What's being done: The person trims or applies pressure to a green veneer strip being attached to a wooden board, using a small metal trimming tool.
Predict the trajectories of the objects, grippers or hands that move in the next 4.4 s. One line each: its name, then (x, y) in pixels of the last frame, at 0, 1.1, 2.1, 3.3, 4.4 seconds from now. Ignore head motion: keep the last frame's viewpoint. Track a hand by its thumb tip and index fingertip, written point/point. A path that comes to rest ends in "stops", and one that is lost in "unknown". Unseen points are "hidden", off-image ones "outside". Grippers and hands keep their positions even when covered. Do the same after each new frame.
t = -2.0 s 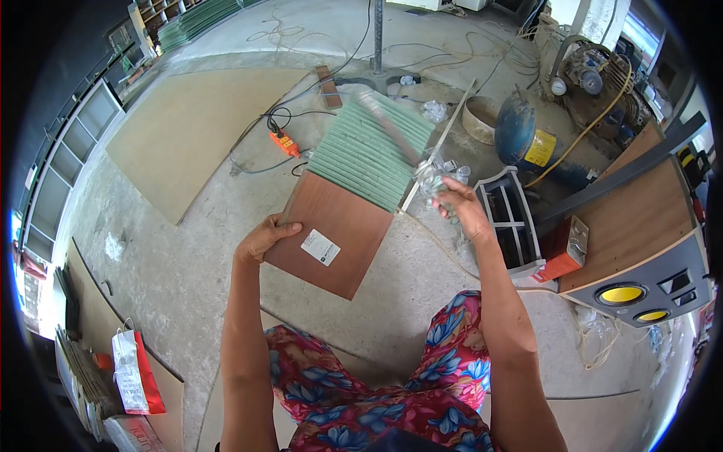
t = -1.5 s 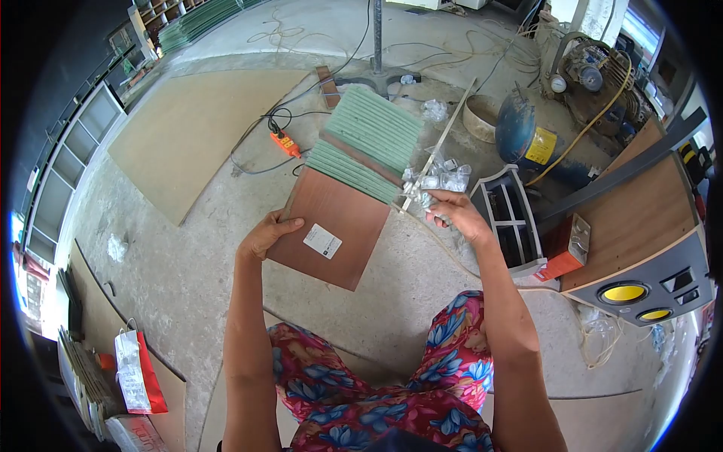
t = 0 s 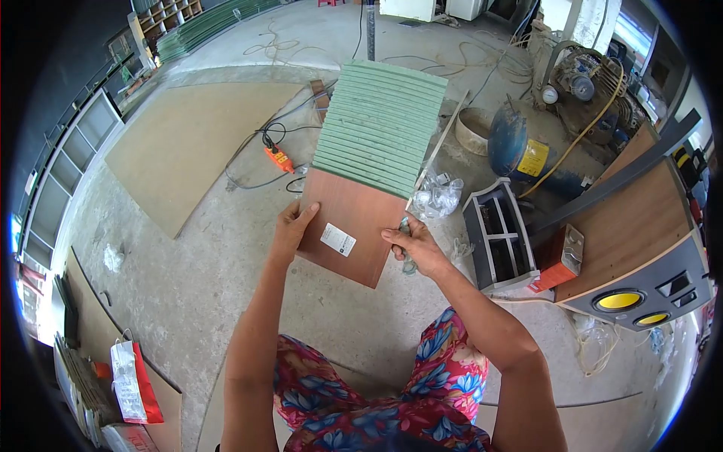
brown and green grooved board: (361, 176) (321, 205) (325, 215) (331, 219) (315, 217)
long metal blade with wrapped handle: (404, 228) (402, 192) (367, 198) (376, 193) (372, 191)
left hand: (313, 202)/(316, 209) (286, 199)/(293, 221) (297, 198)/(283, 214) (302, 196)/(288, 210) (287, 198)/(275, 218)
right hand: (385, 233)/(386, 219) (409, 206)/(405, 179) (399, 232)/(391, 208) (409, 225)/(402, 207) (416, 221)/(409, 203)

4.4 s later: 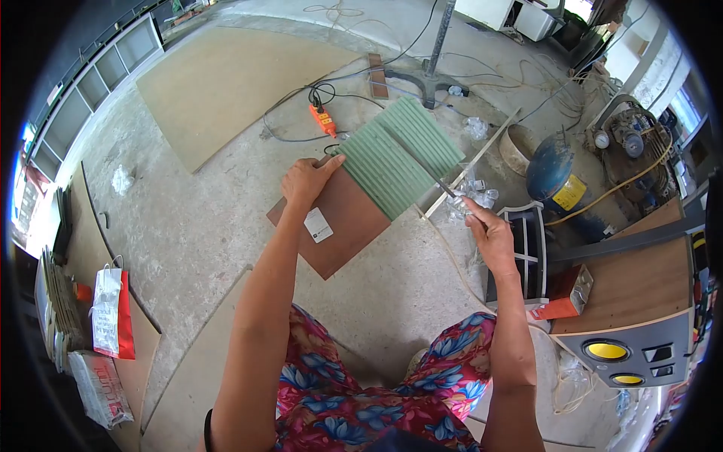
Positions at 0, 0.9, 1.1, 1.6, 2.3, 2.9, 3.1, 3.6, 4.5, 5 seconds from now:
brown and green grooved board: (366, 188) (375, 190) (381, 190) (359, 192) (377, 195) (359, 190) (363, 192) (376, 194) (378, 197) (385, 197)
long metal blade with wrapped handle: (435, 179) (437, 184) (441, 180) (458, 183) (437, 178) (446, 196) (461, 179) (441, 179) (451, 194) (453, 184)
left hand: (344, 160)/(321, 177) (347, 159)/(329, 175) (353, 158)/(333, 174) (334, 164)/(316, 180) (352, 164)/(332, 177) (330, 163)/(316, 180) (339, 165)/(318, 181) (349, 167)/(329, 182) (350, 169)/(331, 185) (356, 169)/(337, 186)
right hand: (469, 220)/(467, 201) (468, 219)/(466, 200) (469, 217)/(467, 197) (489, 228)/(487, 209) (466, 216)/(464, 199) (481, 233)/(478, 214) (484, 220)/(483, 202) (470, 217)/(470, 198) (479, 232)/(478, 214) (480, 223)/(479, 207)

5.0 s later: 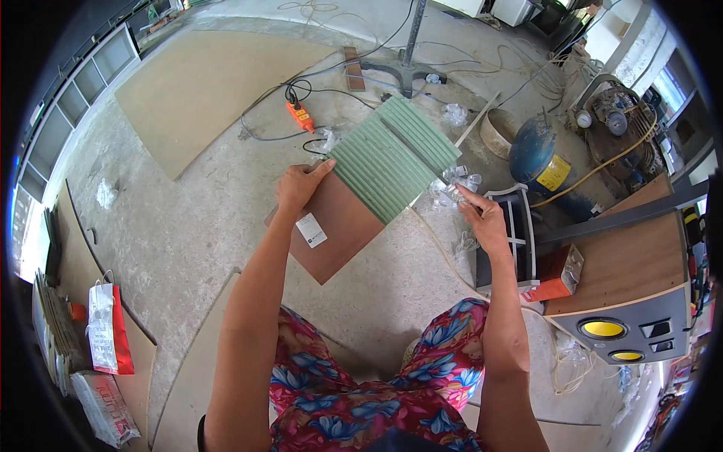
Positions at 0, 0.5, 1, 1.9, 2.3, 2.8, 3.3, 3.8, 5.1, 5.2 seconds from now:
long metal blade with wrapped handle: (433, 171) (434, 172) (446, 163) (441, 176) (450, 176) (436, 167) (442, 171) (448, 174) stops
right hand: (462, 208)/(460, 192) (465, 208)/(462, 189) (468, 199)/(467, 181) (468, 209)/(467, 193) (478, 211)/(477, 194) (463, 202)/(462, 186) (467, 205)/(466, 189) stops

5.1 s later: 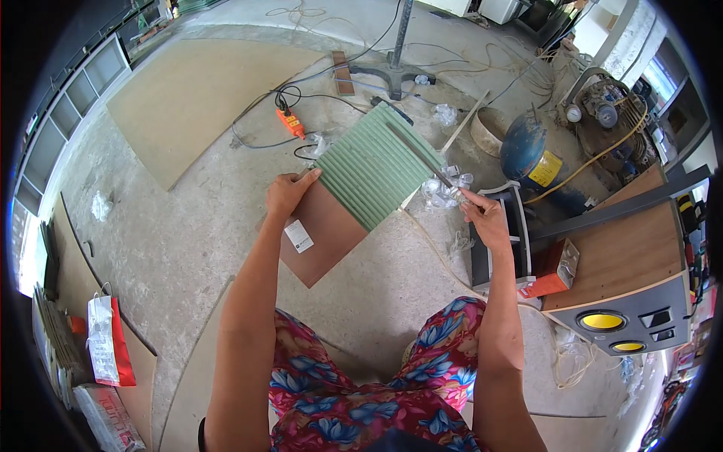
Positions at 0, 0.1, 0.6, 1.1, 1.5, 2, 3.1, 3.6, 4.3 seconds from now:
brown and green grooved board: (349, 193) (350, 193) (358, 198) (343, 198) (344, 195) (343, 197) (346, 201) (351, 179) (383, 202)
long metal blade with wrapped handle: (438, 175) (437, 175) (432, 172) (439, 186) (441, 175) (440, 180) (444, 175) (492, 151) (455, 156)
left hand: (319, 172)/(302, 190) (319, 171)/(303, 191) (324, 175)/(307, 191) (314, 174)/(297, 192) (313, 172)/(297, 189) (313, 174)/(299, 189) (315, 177)/(301, 193) (315, 169)/(301, 189) (347, 214)/(339, 210)
right hand: (464, 206)/(462, 190) (462, 205)/(460, 190) (454, 203)/(452, 188) (468, 213)/(465, 198) (468, 208)/(465, 193) (466, 211)/(464, 197) (471, 210)/(469, 195) (473, 187)/(473, 181) (423, 188)/(427, 189)

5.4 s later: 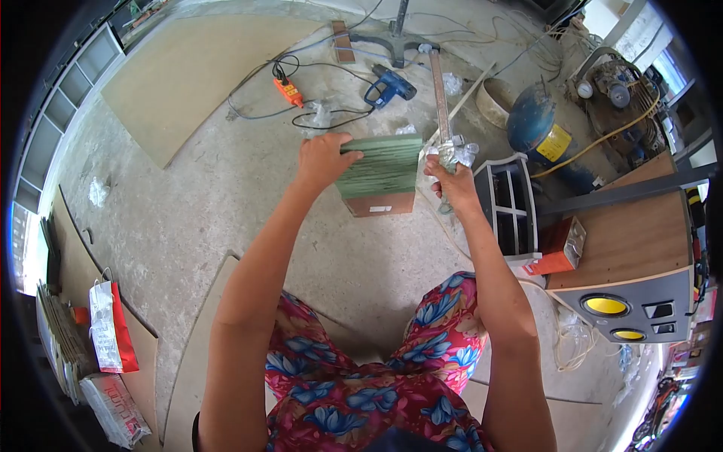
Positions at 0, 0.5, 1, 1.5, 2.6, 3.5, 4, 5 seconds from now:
brown and green grooved board: (378, 176) (363, 165) (339, 171) (347, 165) (343, 142) (445, 193) (663, 300) (648, 365)
long metal blade with wrapped handle: (444, 127) (469, 159) (459, 201) (440, 165) (405, 196) (544, 316) (606, 450) hidden
left hand: (360, 156)/(348, 144) (342, 144)/(325, 129) (323, 135)/(307, 130) (337, 132)/(319, 126) (332, 146)/(318, 150) (433, 209)/(416, 204) (659, 298)/(652, 295) (632, 211)/(609, 242)
right hand: (429, 164)/(433, 164) (462, 164)/(460, 172) (442, 173)/(448, 183) (434, 179)/(439, 183) (419, 227)/(424, 217) (538, 355)/(531, 361) outside unknown

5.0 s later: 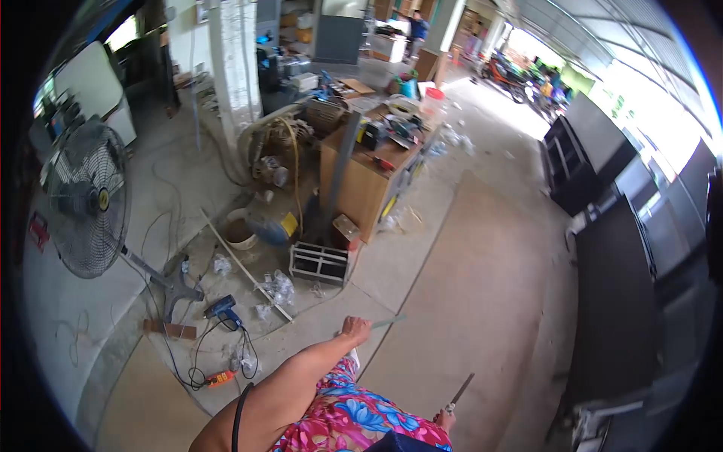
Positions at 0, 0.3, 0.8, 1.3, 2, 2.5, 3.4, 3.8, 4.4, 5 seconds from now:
brown and green grooved board: (385, 323) (348, 363) (291, 410) (313, 445) outside outside outside outside outside outside
long metal blade with wrapped handle: (459, 394) outside outside outside outside outside outside hidden hidden hidden
left hand: (365, 327)/(366, 328) (335, 364)/(330, 358) (286, 404)/(281, 394) (304, 439)/(301, 430) outside outside outside outside outside outside
right hand: (441, 409)/(442, 411) outside outside outside outside outside outside unknown

